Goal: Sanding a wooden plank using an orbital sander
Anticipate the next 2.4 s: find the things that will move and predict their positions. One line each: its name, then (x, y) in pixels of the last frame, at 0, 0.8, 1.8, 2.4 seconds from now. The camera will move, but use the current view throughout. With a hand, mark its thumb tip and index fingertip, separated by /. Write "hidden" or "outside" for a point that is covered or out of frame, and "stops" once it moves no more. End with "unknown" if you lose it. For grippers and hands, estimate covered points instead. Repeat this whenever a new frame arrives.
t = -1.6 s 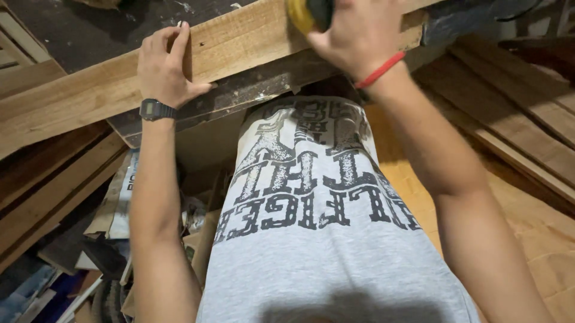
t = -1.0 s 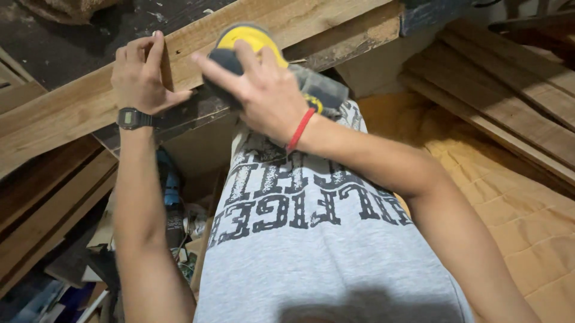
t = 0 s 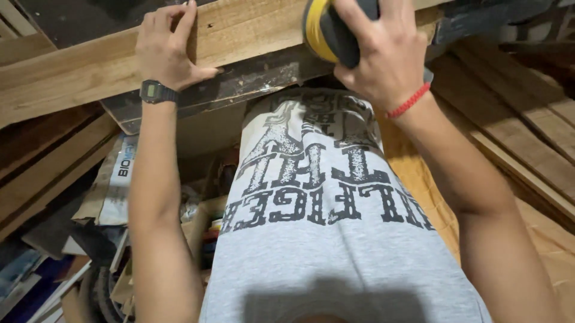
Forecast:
yellow and black orbital sander: (336, 30) (268, 47) (377, 23) (317, 35)
long light wooden plank: (207, 39) (202, 35) (217, 31) (224, 26)
left hand: (217, 65)/(192, 2) (221, 65)/(192, 1) (217, 61)/outside (219, 59)/outside
right hand: (345, 59)/outside (273, 82)/(244, 31) (382, 45)/(410, 5) (315, 56)/(279, 8)

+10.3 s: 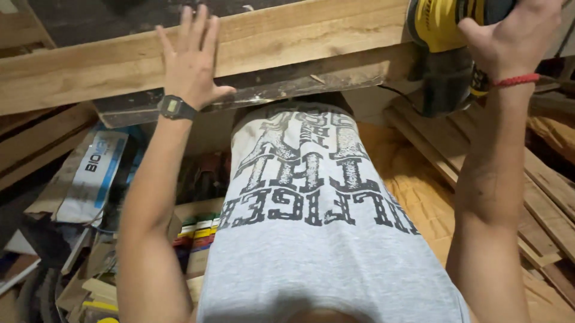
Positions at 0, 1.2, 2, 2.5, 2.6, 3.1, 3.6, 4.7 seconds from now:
yellow and black orbital sander: (454, 25) (257, 75) (406, 44) (280, 56) (262, 65) (315, 50) (366, 36) (411, 26)
long light wooden plank: (226, 45) (208, 48) (208, 42) (206, 40) (205, 39) (205, 31) (204, 26) (215, 26)
left hand: (235, 89)/(215, 16) (203, 73)/(196, 14) (198, 80)/(191, 12) (196, 77)/(190, 12) (193, 75)/(190, 11) (186, 70)/(190, 2) (182, 57)/outside (202, 68)/(214, 13)
right hand: (472, 11)/outside (257, 98)/(219, 55) (416, 35)/(454, 1) (278, 85)/(269, 24) (262, 92)/(237, 47) unknown

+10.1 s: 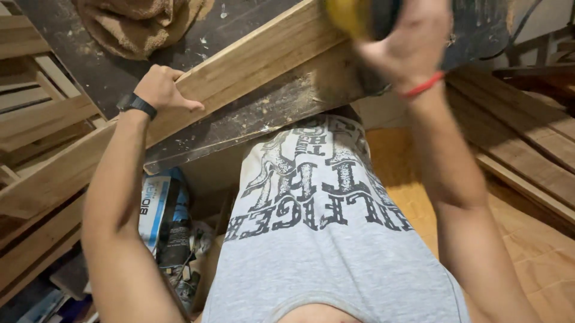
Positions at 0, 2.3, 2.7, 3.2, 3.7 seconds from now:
yellow and black orbital sander: (364, 18) (387, 4) (306, 68) (352, 51) (400, 34)
long light wooden plank: (211, 84) (213, 79) (222, 86) (234, 87) (237, 88)
left hand: (203, 108)/(191, 87) (205, 100)/(189, 82) (212, 98)/(199, 98) (223, 100)/(208, 87) (235, 94)/(219, 94)
right hand: (349, 24)/outside (384, 40)/outside (310, 101)/(281, 73) unknown

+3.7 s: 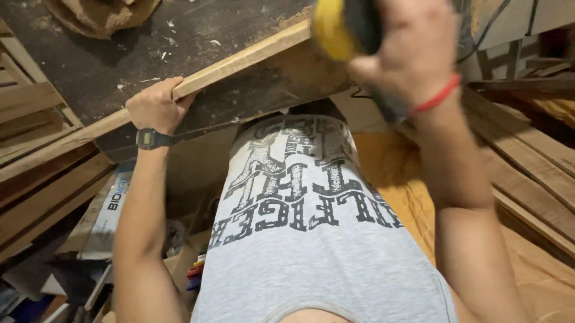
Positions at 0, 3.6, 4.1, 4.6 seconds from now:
yellow and black orbital sander: (352, 27) outside outside outside
long light wooden plank: (202, 79) (216, 71) (223, 69) (219, 67)
left hand: (199, 84)/(183, 84) (207, 83)/(185, 81) (210, 79)/(189, 77) (210, 78)/(187, 75)
right hand: (341, 60)/(353, 2) (393, 36)/outside unknown

